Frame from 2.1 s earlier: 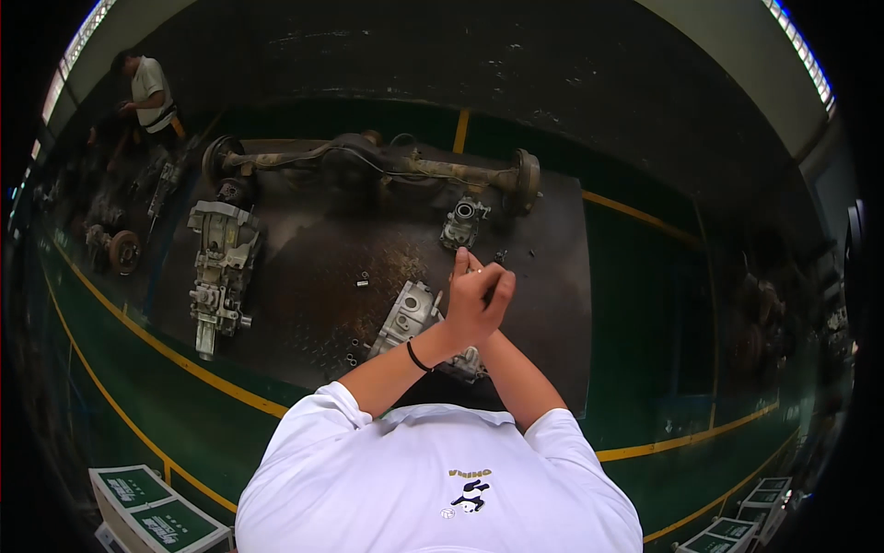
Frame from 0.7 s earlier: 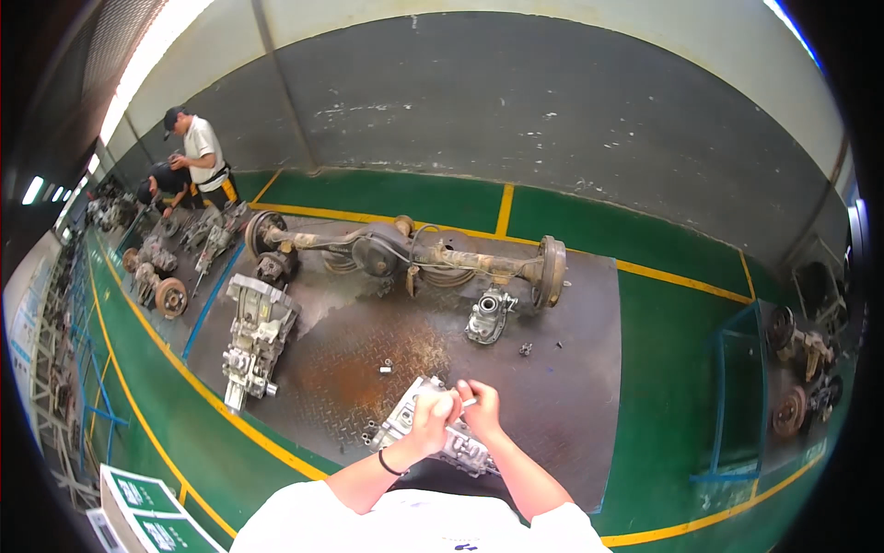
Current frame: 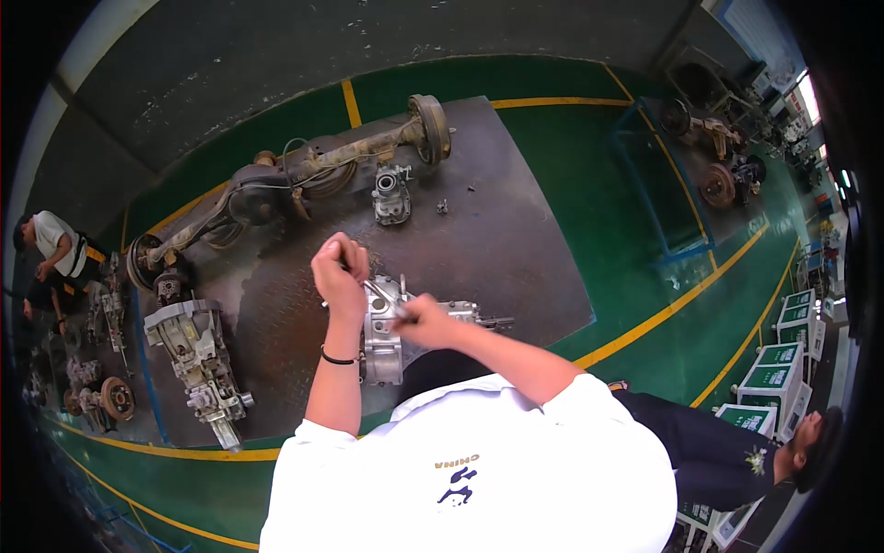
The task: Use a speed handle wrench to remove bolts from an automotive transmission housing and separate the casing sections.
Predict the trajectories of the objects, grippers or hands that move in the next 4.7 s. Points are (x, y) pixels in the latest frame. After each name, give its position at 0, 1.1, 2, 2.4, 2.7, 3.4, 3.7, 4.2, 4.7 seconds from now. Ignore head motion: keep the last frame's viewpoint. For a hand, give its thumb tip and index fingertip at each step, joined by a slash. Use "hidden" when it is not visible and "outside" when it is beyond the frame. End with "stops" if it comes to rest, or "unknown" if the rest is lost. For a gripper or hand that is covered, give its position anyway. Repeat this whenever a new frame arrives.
chrome speed handle wrench: (380, 297) (438, 288) (418, 300) (441, 278) (413, 294) (436, 317) (468, 305) (415, 288) (415, 333)
left hand: (345, 244)/(354, 272) (418, 296)/(430, 318) (404, 234)/(404, 267) (493, 286)/(483, 298) (404, 242)/(406, 268) (435, 272)/(428, 296) (500, 297)/(486, 308) (393, 270)/(395, 296) (477, 290)/(457, 317)
right hand: (390, 324)/(404, 326) (412, 269)/(428, 284) (411, 316)/(426, 322) (406, 266)/(412, 268) (417, 311)/(423, 316) (434, 337)/(440, 331) (393, 342)/(394, 340) (407, 287)/(419, 293) (378, 344)/(376, 336)

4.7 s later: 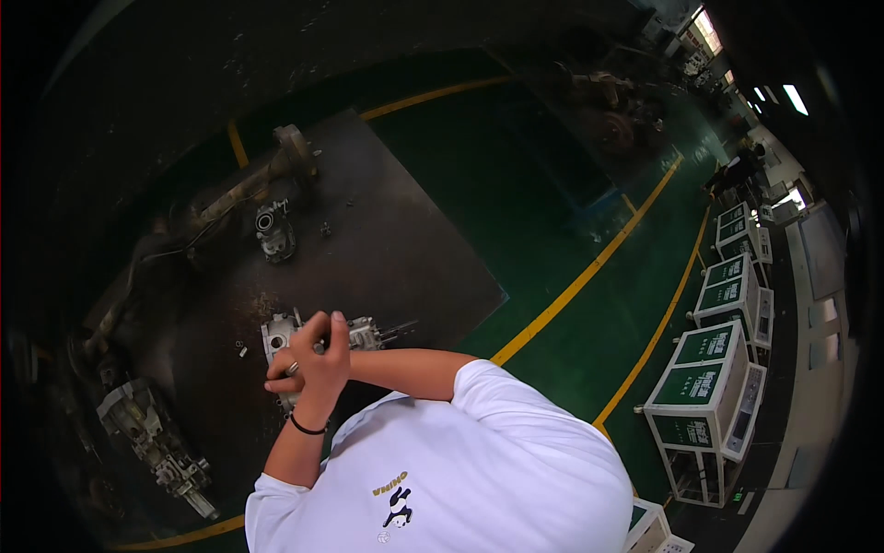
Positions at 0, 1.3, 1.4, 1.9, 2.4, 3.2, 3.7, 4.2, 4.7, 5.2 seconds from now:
chrome speed handle wrench: (298, 364) (313, 343) (312, 345) (303, 359) (280, 268) (311, 346) (324, 363) (309, 325) (334, 393) (307, 367)
left hand: (329, 310)/(321, 340) (327, 310)/(322, 330) (326, 311)/(321, 330) (352, 321)/(340, 337) (289, 247)/(299, 277) (276, 276)/(292, 312) (300, 300)/(312, 328) (296, 321)/(311, 346) (338, 345)/(339, 365) (267, 363)/(285, 377)
right hand: (278, 382)/(275, 374) (282, 392)/(299, 384) (279, 390)/(296, 384) (271, 375)/(284, 372) (265, 342)/(260, 337) (312, 364)/(339, 369) (321, 376)/(343, 380) (325, 338)/(322, 342) (315, 402)/(324, 406) (306, 352)/(318, 357)

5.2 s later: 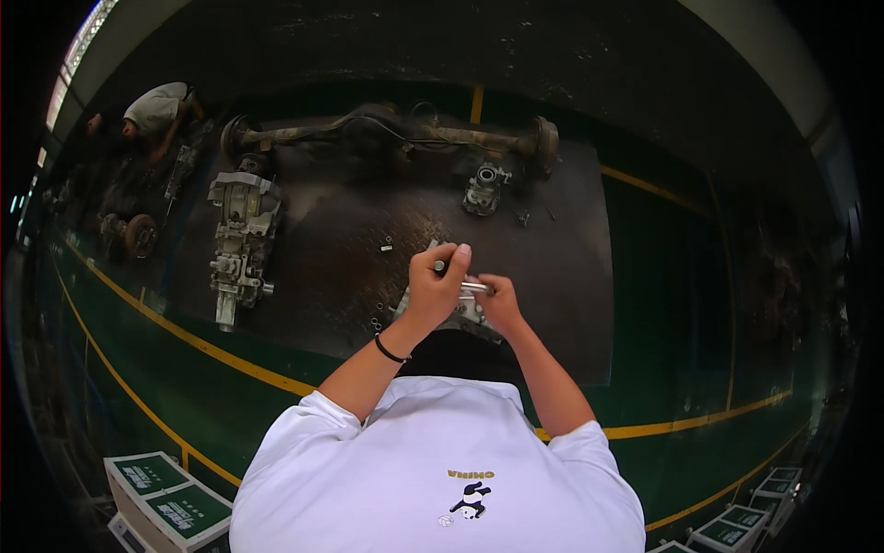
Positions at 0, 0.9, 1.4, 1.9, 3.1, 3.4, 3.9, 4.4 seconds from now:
chrome speed handle wrench: (471, 286) (465, 311) (475, 283) (493, 278) (503, 285) (463, 318) (471, 298) (479, 322)
left hand: (467, 249)/(463, 273) (523, 280)/(506, 291) (479, 228)/(466, 255) (506, 257)/(503, 270) (524, 299)/(518, 302) (517, 282)/(507, 296) (481, 275)/(477, 293) (529, 360)/(509, 362)
right hand: (467, 280)/(471, 293) (430, 317)/(438, 324) (467, 294)/(471, 303) (479, 277)/(480, 284) (480, 266)/(481, 274) (437, 329)/(441, 332) (469, 305)/(473, 310) (442, 292)/(461, 306)

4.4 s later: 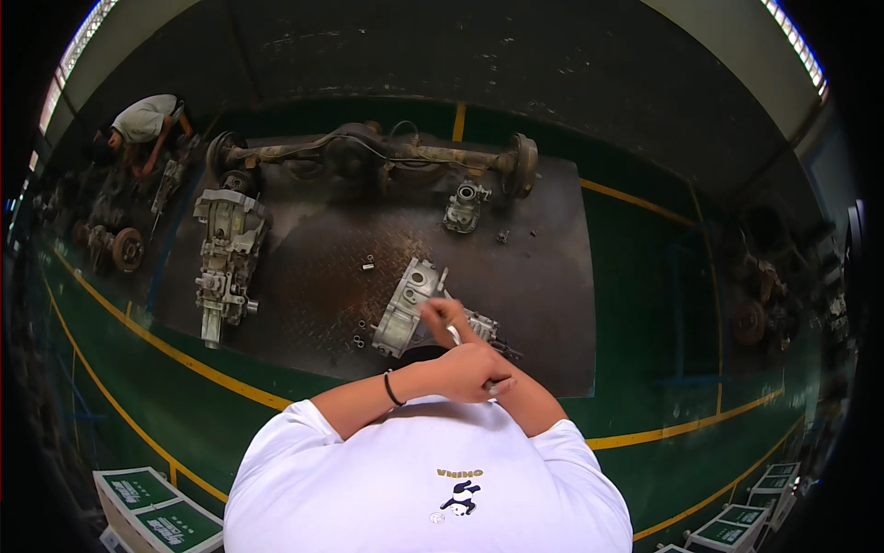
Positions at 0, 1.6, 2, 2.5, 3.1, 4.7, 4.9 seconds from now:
chrome speed handle wrench: (457, 339) (444, 318) (482, 337) (443, 305) (460, 302) (523, 298) (535, 298)
left hand: (506, 375)/(487, 378) (438, 299)/(430, 319) (503, 341)/(484, 338) (435, 273)/(420, 299) (489, 330)/(475, 337) (529, 270)/(511, 299) (545, 272)/(529, 299)
right hand: (421, 310)/(441, 323) (457, 329)/(459, 320) (415, 345)/(411, 334) (458, 324)/(458, 318) (446, 299)/(450, 293) (535, 283)/(532, 305) (545, 284)/(542, 304)

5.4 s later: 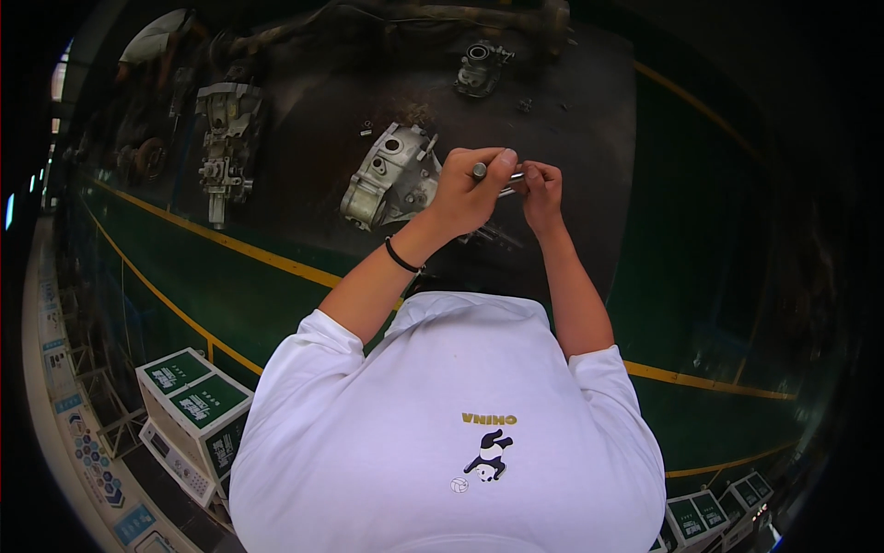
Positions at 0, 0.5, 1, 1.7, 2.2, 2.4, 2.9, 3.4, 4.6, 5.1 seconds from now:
chrome speed handle wrench: (510, 180) (538, 199) (507, 167) (456, 167) (468, 205) (493, 178) (506, 195) (475, 199) (497, 173) (468, 201)
left hand: (512, 152)/(491, 187) (568, 200)/(550, 207) (527, 139)/(516, 170) (499, 134)/(497, 172) (498, 113)/(501, 165) (525, 183)/(530, 214) (533, 167)/(517, 188) (513, 103)/(504, 139) (525, 144)/(508, 175) (507, 129)/(487, 166)
right hand: (523, 162)/(523, 185) (556, 168)/(548, 189) (454, 221)/(447, 209) (441, 176)/(438, 167) (463, 223)/(456, 209) (473, 183)/(468, 175) (462, 222)/(452, 208) (482, 220)/(474, 212) (456, 214)/(452, 205) (473, 228)/(465, 217)

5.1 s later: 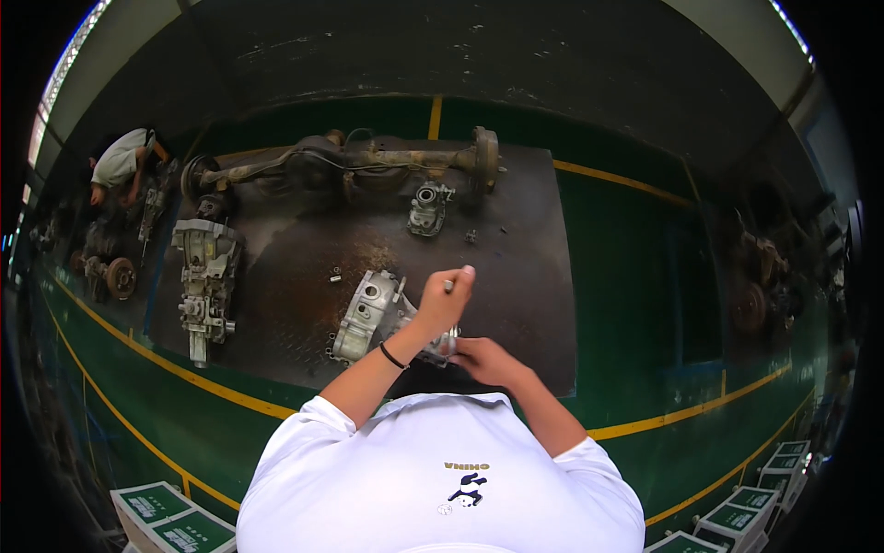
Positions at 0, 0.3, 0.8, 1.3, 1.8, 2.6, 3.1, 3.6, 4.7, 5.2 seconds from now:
chrome speed handle wrench: (452, 332) (477, 312) (461, 328) (459, 320) (475, 309) (457, 311) (470, 331) (453, 322) (451, 347) (466, 358)
left hand: (476, 271)/(464, 303) (510, 328)/(498, 340) (517, 324)/(501, 340) (476, 266)/(464, 295) (487, 308)/(478, 324) (459, 268)/(444, 295) (526, 355)/(509, 359) (506, 357)/(484, 365) (453, 302)/(436, 329) (502, 363)/(497, 380)
right hand: (455, 352)/(447, 345) (457, 306)/(450, 290) (437, 327)/(430, 316) (460, 349)/(461, 344) (476, 311)/(476, 304) (470, 331)/(474, 326) (439, 330)/(441, 322) (426, 293)/(436, 310) (467, 338)/(472, 355) (498, 353)/(488, 362)

